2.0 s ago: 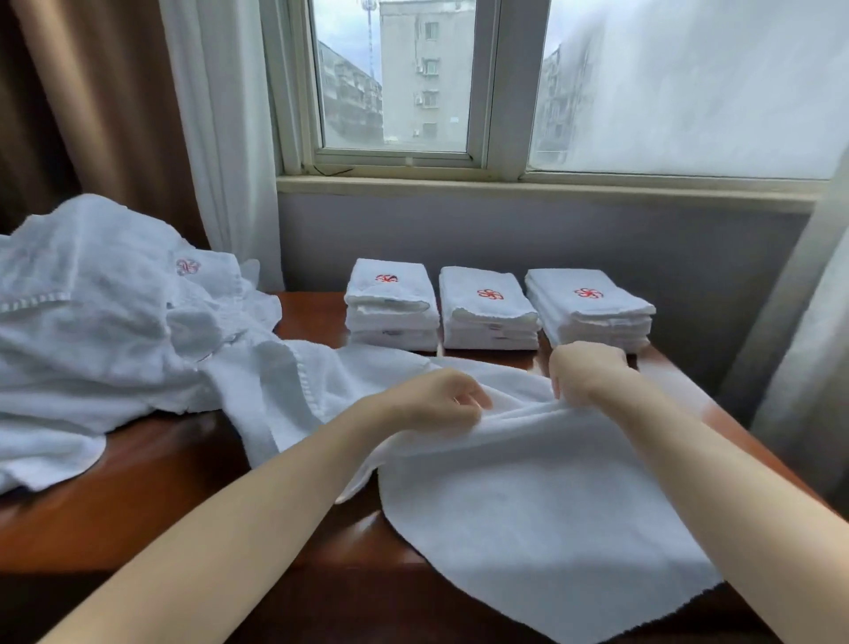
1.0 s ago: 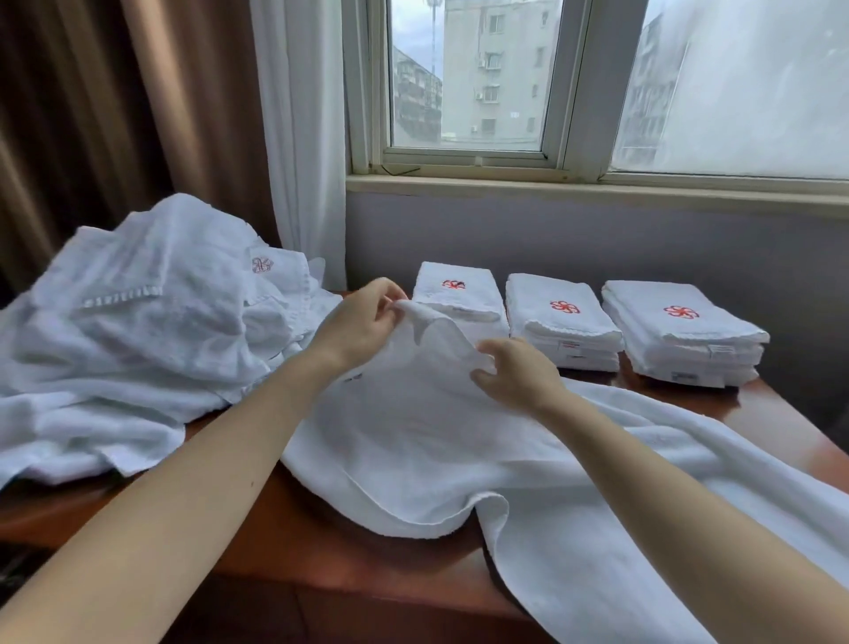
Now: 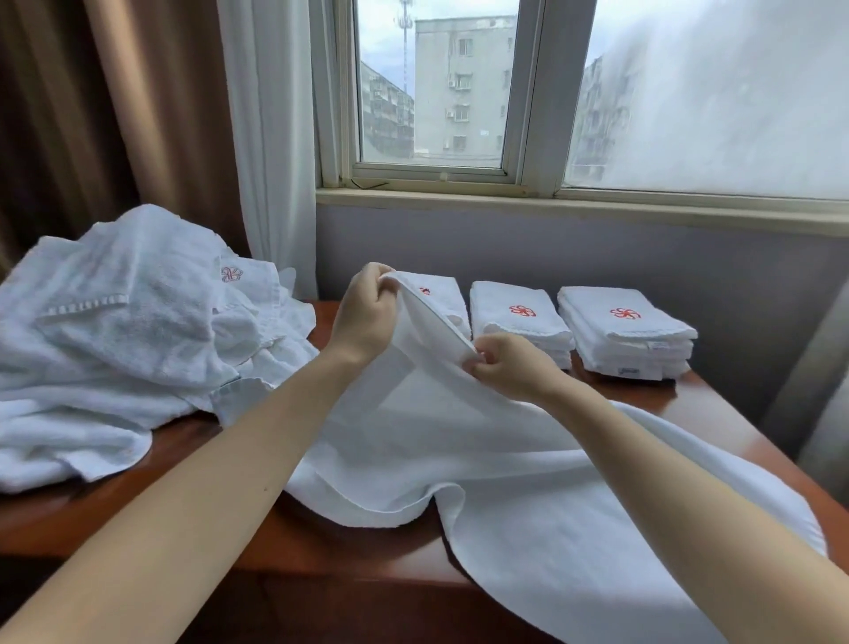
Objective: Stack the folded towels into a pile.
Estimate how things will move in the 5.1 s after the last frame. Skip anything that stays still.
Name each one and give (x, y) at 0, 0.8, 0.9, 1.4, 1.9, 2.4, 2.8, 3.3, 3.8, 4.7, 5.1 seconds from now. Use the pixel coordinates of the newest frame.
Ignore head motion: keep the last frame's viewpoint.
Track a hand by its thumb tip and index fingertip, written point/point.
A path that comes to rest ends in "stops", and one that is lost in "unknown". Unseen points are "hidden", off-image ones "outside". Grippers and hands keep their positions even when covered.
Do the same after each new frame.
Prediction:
white towel with blue flower logo: (478, 445) (522, 461) (526, 463) (538, 463) (548, 430) (532, 469) (521, 489) (544, 520) (550, 530) (557, 518) (562, 501)
left hand: (386, 276)/(397, 280) (508, 354)/(495, 321) (539, 382)/(534, 350) (483, 302)/(496, 296) (492, 282)/(506, 277) (562, 435)/(574, 410) (598, 448)/(584, 437) (642, 441)/(642, 428) (635, 407)/(630, 408) (632, 408)/(632, 409) (627, 390)/(623, 393)
right hand: (471, 361)/(491, 373) (542, 326)/(575, 337) (533, 343)/(563, 349) (705, 356)/(690, 357) (714, 294)/(690, 291) (645, 429)/(641, 425) (659, 441)/(655, 452) (760, 452)/(753, 443) (749, 461)/(750, 420) (725, 448)/(706, 430) (772, 395)/(779, 376)

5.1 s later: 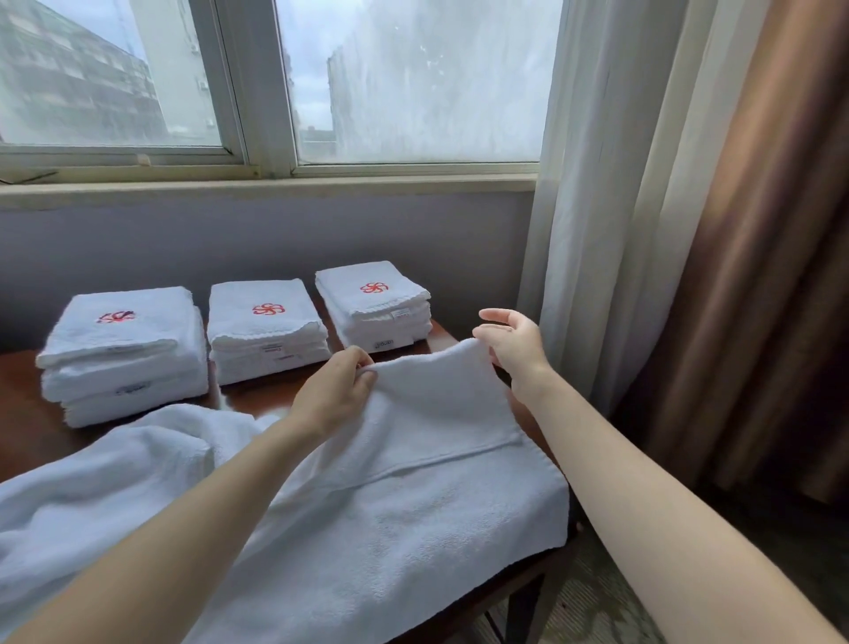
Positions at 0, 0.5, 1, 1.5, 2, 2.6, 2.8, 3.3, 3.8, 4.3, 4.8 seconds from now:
white towel with blue flower logo: (332, 505) (331, 506) (338, 486) (343, 494) (315, 519) (216, 565) (167, 611) outside outside outside outside
left hand: (371, 367)/(370, 371) (376, 393)/(375, 387) (376, 336)/(369, 327) (366, 380)/(375, 372) (356, 384)/(361, 377) (97, 472)/(118, 461) (32, 517)/(60, 499) outside outside outside outside
right hand: (478, 335)/(480, 317) (481, 381)/(453, 366) (485, 306)/(470, 307) (386, 392)/(392, 373) (386, 385)/(382, 358) (147, 504)/(126, 471) (81, 605)/(92, 546) (15, 411)/(73, 431) outside outside outside

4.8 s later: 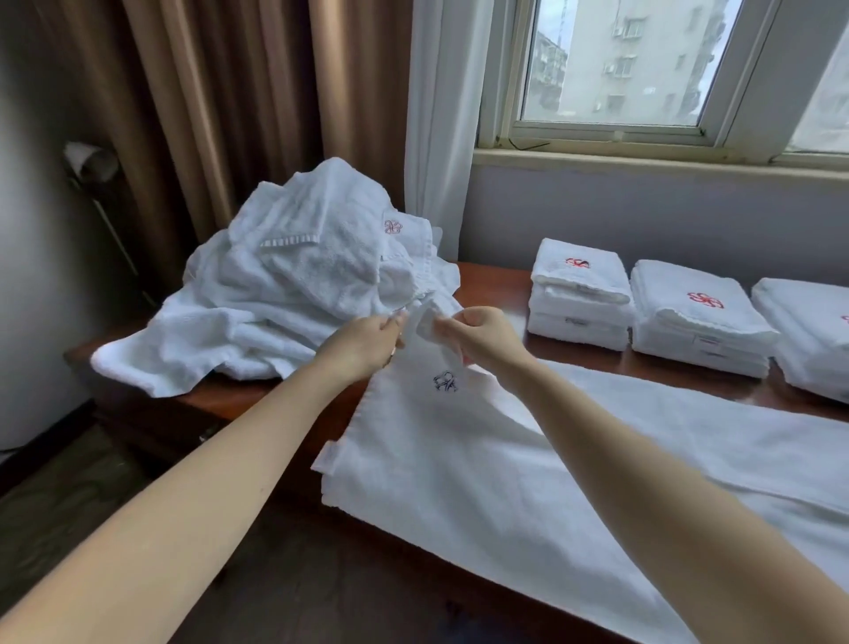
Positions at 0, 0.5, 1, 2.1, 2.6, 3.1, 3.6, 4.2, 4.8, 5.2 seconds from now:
white towel with blue flower logo: (537, 471) (569, 475) (632, 500) (707, 519) (707, 519) (686, 496) (628, 421) (589, 406) (629, 443) (623, 444)
left hand: (404, 310)/(403, 346) (400, 342)/(396, 308) (544, 395)/(531, 371) (500, 444)/(501, 409) (447, 517)/(456, 488) (414, 440)/(415, 438) (452, 332)/(449, 340) (451, 348)/(461, 327) (520, 368)/(528, 348) (763, 491)/(822, 470)
right hand: (431, 323)/(455, 344) (475, 341)/(460, 344) (629, 389)/(601, 373) (603, 418)/(598, 381) (567, 578)/(566, 511) (669, 492)/(648, 485) (660, 362)/(652, 369) (616, 367)/(604, 365) (659, 427)/(639, 393) outside/(848, 485)

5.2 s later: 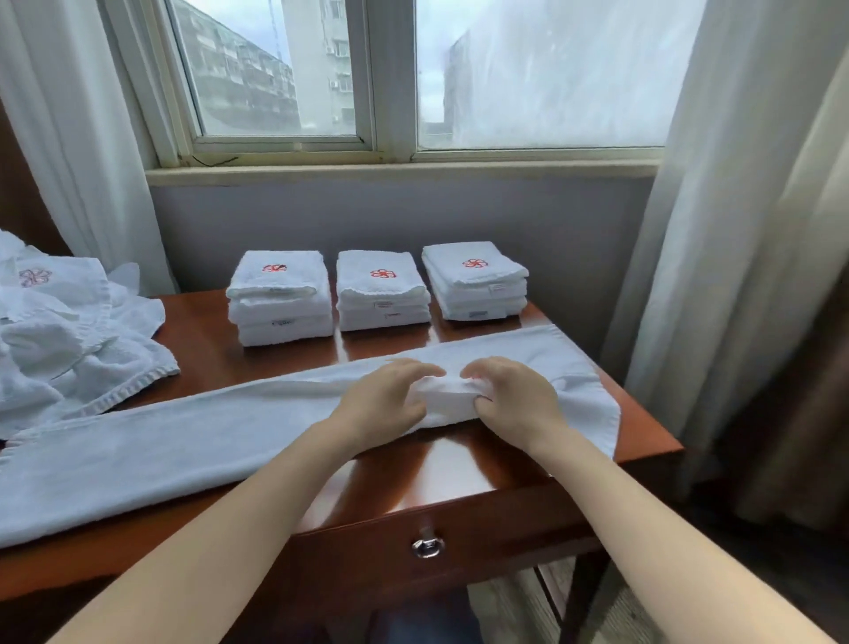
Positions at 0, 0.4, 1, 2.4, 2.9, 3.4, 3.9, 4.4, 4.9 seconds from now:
white towel with blue flower logo: (325, 412) (377, 397) (406, 373) (365, 376) (262, 402) (215, 411) (200, 408) (166, 416) (166, 416)
left hand: (416, 401)/(444, 370) (474, 357)/(469, 365) (475, 342)/(465, 340) (499, 308)/(510, 313) (333, 286)/(373, 324) (305, 382)/(315, 380) (334, 377)/(340, 346) (330, 396)/(331, 369) (48, 448)/(46, 427)
right hand: (484, 394)/(461, 373) (576, 361)/(560, 343) (569, 319)/(564, 318) (523, 310)/(532, 281) (352, 341)/(364, 294) (366, 332)/(352, 317) (359, 377)/(365, 355) (358, 379)/(365, 353) (155, 425)/(155, 391)

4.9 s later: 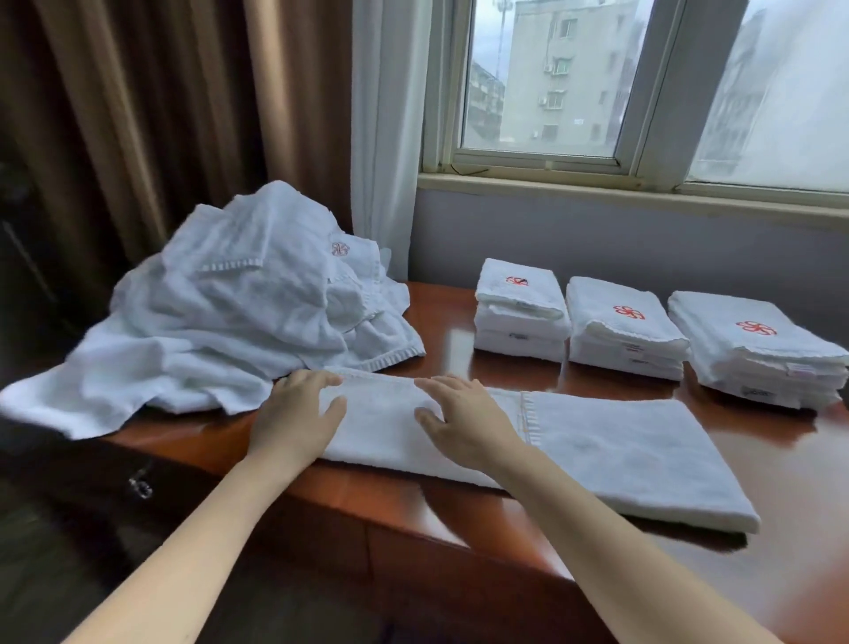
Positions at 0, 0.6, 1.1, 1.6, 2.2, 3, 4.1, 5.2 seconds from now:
white towel with blue flower logo: (531, 432) (486, 429) (552, 444) (645, 465) (651, 456) (617, 462) (603, 492) (541, 237)
left hand: (340, 394)/(338, 376) (317, 400)/(305, 404) (498, 323)/(493, 326) (717, 382)/(705, 391) (640, 407)/(656, 390) (637, 493)/(632, 418) (525, 466)/(544, 429) (497, 247)/(500, 195)
right hand: (417, 405)/(416, 374) (382, 411)/(381, 390) (512, 301)/(480, 324) (708, 334)/(644, 367) (750, 424)/(741, 373) (638, 436)/(644, 413) (640, 516)/(620, 432) (578, 267)/(571, 208)

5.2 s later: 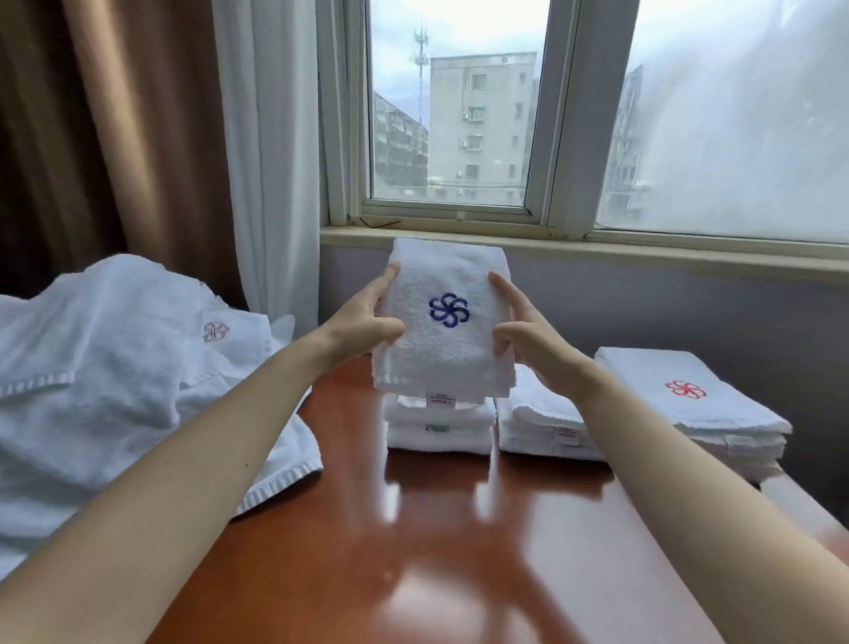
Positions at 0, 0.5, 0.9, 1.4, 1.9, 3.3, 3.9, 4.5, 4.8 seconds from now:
white towel with blue flower logo: (447, 321) (439, 353) stops
white towel with ribbed hem: (100, 365) (100, 365) (100, 365) (100, 365) (100, 365) (363, 535) (516, 585) (463, 572) (472, 550)
left hand: (397, 335)/(399, 267) (399, 361)/(401, 330) (399, 355)/(401, 339) (265, 418)/(272, 374) (53, 502)/(101, 431) (404, 478)/(375, 500) (527, 526)/(537, 520) (374, 478)/(401, 458) (421, 454)/(441, 412)
right hand: (497, 348)/(482, 278) (479, 368)/(468, 333) (487, 364)/(478, 361) (331, 388)/(304, 358) (183, 482)/(141, 448) (423, 463)/(393, 465) (645, 494)/(667, 529) (430, 502)/(441, 513) (484, 432)/(465, 443)

